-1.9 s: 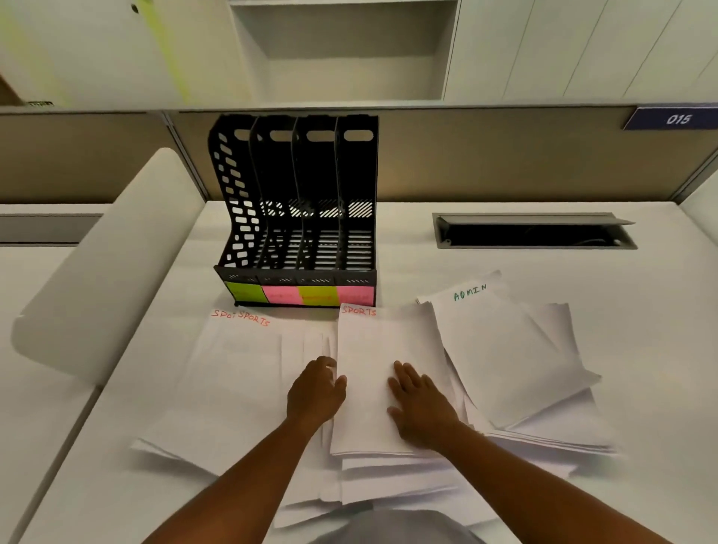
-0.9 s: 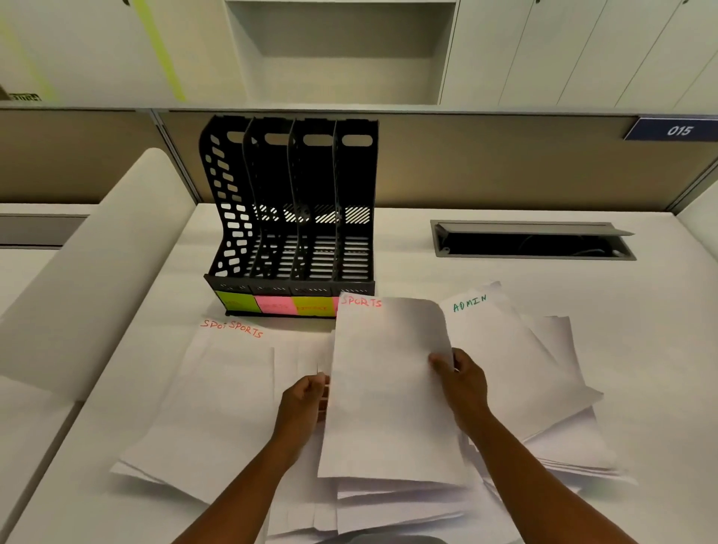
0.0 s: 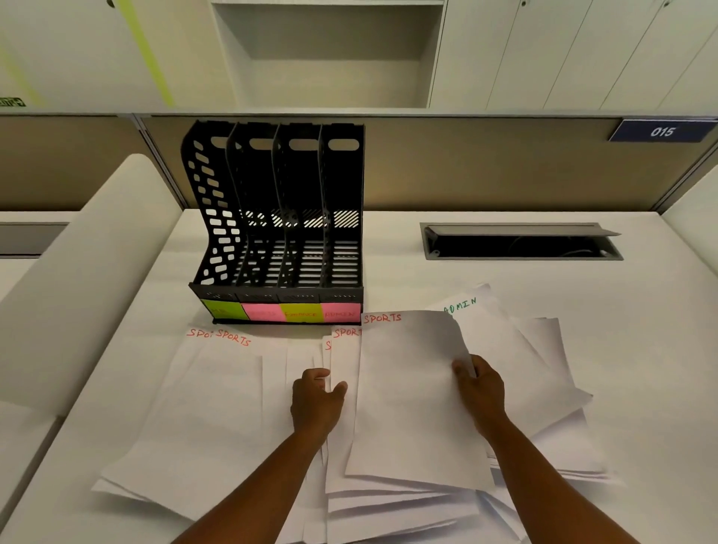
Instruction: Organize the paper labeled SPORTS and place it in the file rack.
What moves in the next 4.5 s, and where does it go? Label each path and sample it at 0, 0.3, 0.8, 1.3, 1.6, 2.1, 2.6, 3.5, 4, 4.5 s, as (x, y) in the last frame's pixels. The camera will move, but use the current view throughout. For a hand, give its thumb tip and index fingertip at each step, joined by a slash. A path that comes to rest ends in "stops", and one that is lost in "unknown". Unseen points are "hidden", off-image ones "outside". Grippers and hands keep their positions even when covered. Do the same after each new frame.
stack of SPORTS papers: (417, 398) (413, 402) (399, 407) (397, 396) (401, 386) (379, 391) (377, 339) (363, 351) (348, 378) (346, 392)
few loose SPORTS sheets: (196, 417) (196, 417) (196, 417) (196, 417) (196, 417) (196, 417) (196, 417) (196, 417) (215, 423) (217, 420)
left hand: (342, 379)/(325, 371) (346, 387)/(323, 377) (333, 381)/(329, 394) (317, 366)/(315, 369) (299, 360)/(301, 363) (315, 348)/(332, 350) (348, 344)/(342, 304) (268, 341)/(268, 341) (216, 380)/(179, 370) (201, 369)/(183, 379)
right hand: (459, 362)/(455, 362) (454, 370)/(451, 368) (442, 369)/(443, 367) (435, 362)/(448, 353) (453, 357)/(455, 345) (420, 346)/(426, 344) (410, 296)/(416, 300) (394, 338)/(399, 327) (382, 352)/(382, 340) (376, 363)/(379, 351)

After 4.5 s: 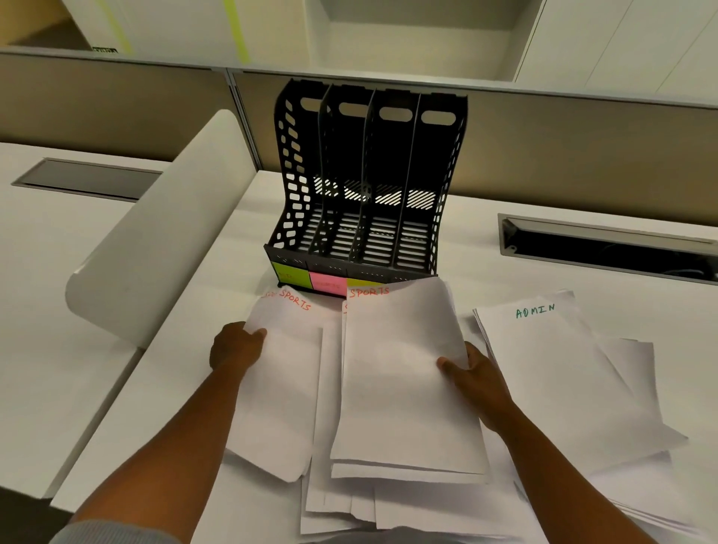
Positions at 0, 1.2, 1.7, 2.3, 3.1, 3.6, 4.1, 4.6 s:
stack of SPORTS papers: (406, 379) (395, 384) (407, 330) (418, 267) (386, 329) (351, 284) (398, 304) (399, 331)
few loose SPORTS sheets: (278, 381) (391, 390) (408, 331) (419, 277) (387, 329) hidden hidden hidden
left hand: (266, 329)/(248, 336) (363, 334)/(346, 336) (367, 270)/(337, 256) (391, 273)/(363, 242) (361, 303)/(357, 296) (318, 291)/(316, 287) (308, 307)/(294, 289) (342, 320)/(334, 306)
right hand: (441, 356)/(445, 344) (443, 352)/(438, 347) (486, 282)/(452, 278) (453, 275)/(470, 258) (431, 310)/(429, 289) (432, 329)/(428, 313) (466, 322)/(466, 314) (458, 321)/(465, 307)

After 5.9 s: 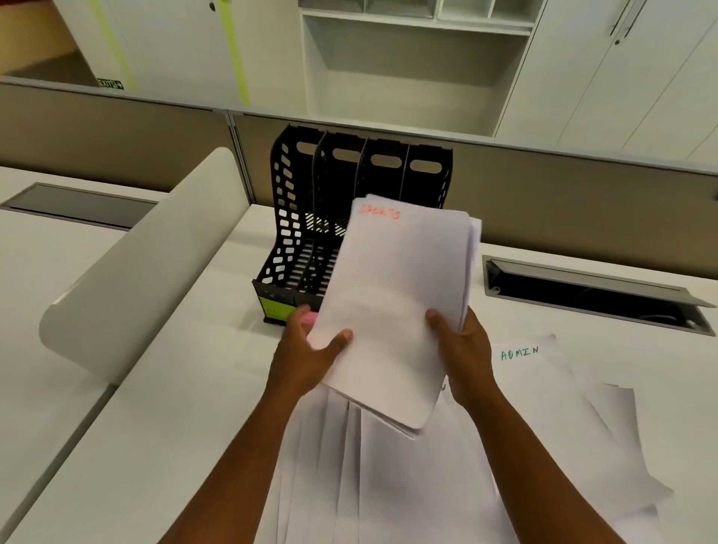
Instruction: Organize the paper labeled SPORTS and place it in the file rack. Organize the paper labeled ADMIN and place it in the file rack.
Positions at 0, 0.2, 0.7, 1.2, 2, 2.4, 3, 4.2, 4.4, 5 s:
stack of SPORTS papers: (396, 312) (402, 316) (430, 378) (423, 400) (328, 275) (329, 184) (326, 232) (321, 239) stops
left hand: (348, 331)/(310, 310) (338, 344)/(329, 336) (355, 385)/(349, 365) (349, 403)/(341, 377) (279, 324)/(285, 328) (285, 318)/(291, 320) (288, 338)/(294, 338) (338, 408)/(332, 399) (363, 428)/(353, 417) (362, 432)/(352, 448)
right hand: (434, 309)/(440, 299) (441, 312)/(447, 300) (472, 367)/(476, 355) (469, 377)/(467, 365) (365, 238)/(364, 250) (368, 157)/(372, 162) (326, 260)/(334, 260) (446, 403)/(454, 403) (472, 422)/(484, 415) (500, 427)/(499, 424)

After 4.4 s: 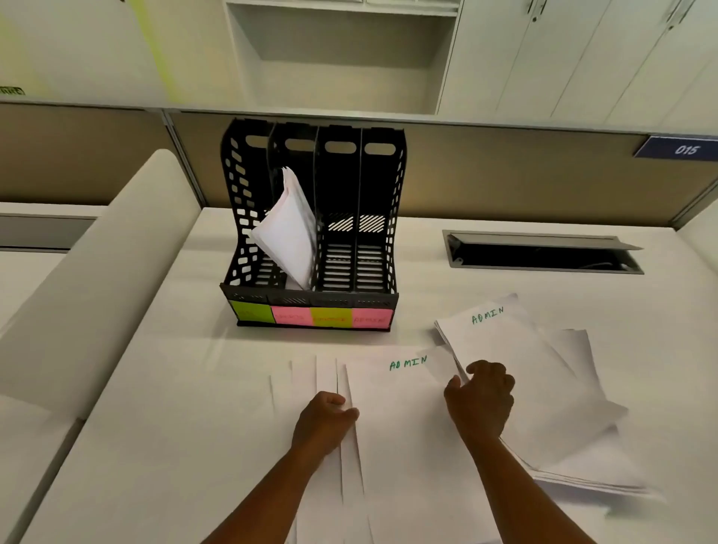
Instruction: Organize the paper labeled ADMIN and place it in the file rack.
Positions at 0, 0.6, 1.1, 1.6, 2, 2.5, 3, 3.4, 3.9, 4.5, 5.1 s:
stack of ADMIN papers: (533, 379) (530, 377) (460, 407) (405, 421) (423, 412) (424, 415) (418, 419) (410, 435) (407, 436) (405, 424) (403, 429)
left hand: (357, 410)/(345, 402) (357, 414)/(349, 432) (340, 388)/(343, 385) (367, 374)/(368, 398) (376, 393)/(372, 391) (370, 394)/(371, 390) (339, 381)/(318, 356) (347, 373)/(341, 373) (322, 364)/(341, 381) (327, 364)/(305, 350) (348, 385)/(348, 374)
right hand: (457, 385)/(467, 376) (483, 385)/(481, 382) (422, 379)/(425, 383) (365, 394)/(368, 410) (448, 369)/(480, 360) (440, 372)/(454, 363) (460, 382)/(462, 377) (449, 396)/(447, 385) (442, 386)/(456, 384) (453, 378)/(449, 365) (443, 379)/(447, 374)

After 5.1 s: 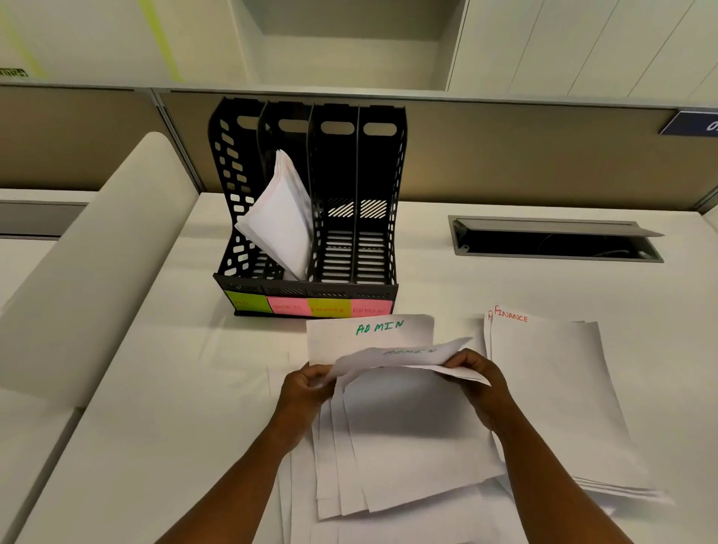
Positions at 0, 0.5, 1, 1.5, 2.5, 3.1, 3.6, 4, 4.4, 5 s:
stack of ADMIN papers: (402, 421) (410, 416) (438, 369) (500, 363) (421, 399) (430, 392) (419, 395) (394, 400) (380, 406) (370, 422)
stack of FINANCE papers: (564, 404) (564, 404) (564, 404) (564, 404) (564, 404) (564, 404) (564, 404) (564, 404) (564, 404) (613, 409)
left hand: (343, 379)/(343, 367) (362, 380)/(358, 350) (372, 330)/(360, 319) (347, 378)/(328, 366) (365, 380)/(367, 372) (357, 371)/(351, 366) (346, 378)/(327, 348) (359, 372)/(347, 364) (347, 381)/(338, 382) (339, 391)/(328, 387)
right hand: (440, 374)/(445, 369) (432, 367)/(439, 348) (473, 358)/(475, 348) (521, 369)/(520, 359) (462, 383)/(461, 376) (471, 377)/(474, 379) (470, 380)/(468, 378) (417, 395)/(440, 363) (420, 389)/(426, 378) (540, 403)/(545, 393)

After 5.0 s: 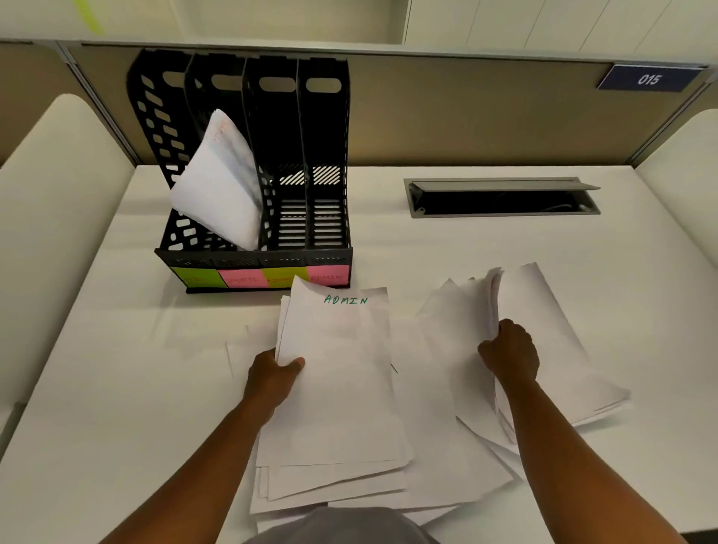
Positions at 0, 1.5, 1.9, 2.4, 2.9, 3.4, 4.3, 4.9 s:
stack of ADMIN papers: (334, 384) (303, 398) (357, 384) (379, 398) (381, 391) (394, 394) (440, 382) (424, 351)
stack of FINANCE papers: (550, 345) (558, 361) stops
HR paper sheets: hidden hidden hidden (271, 443) (283, 456) (281, 428) (318, 410) (303, 426)
left hand: (301, 357)/(291, 355) (263, 370)/(246, 368) (309, 351)/(308, 366) (262, 380)/(268, 386) (306, 377)/(310, 371) (241, 390)/(224, 365) (290, 382)/(284, 395) (343, 334)/(336, 324)
right hand: (491, 349)/(495, 340) (411, 354)/(420, 350) (379, 362)/(389, 346) (399, 372)/(407, 361) (402, 364)/(412, 352) (414, 366)/(424, 353) (458, 356)/(470, 342) (455, 334)/(459, 323)

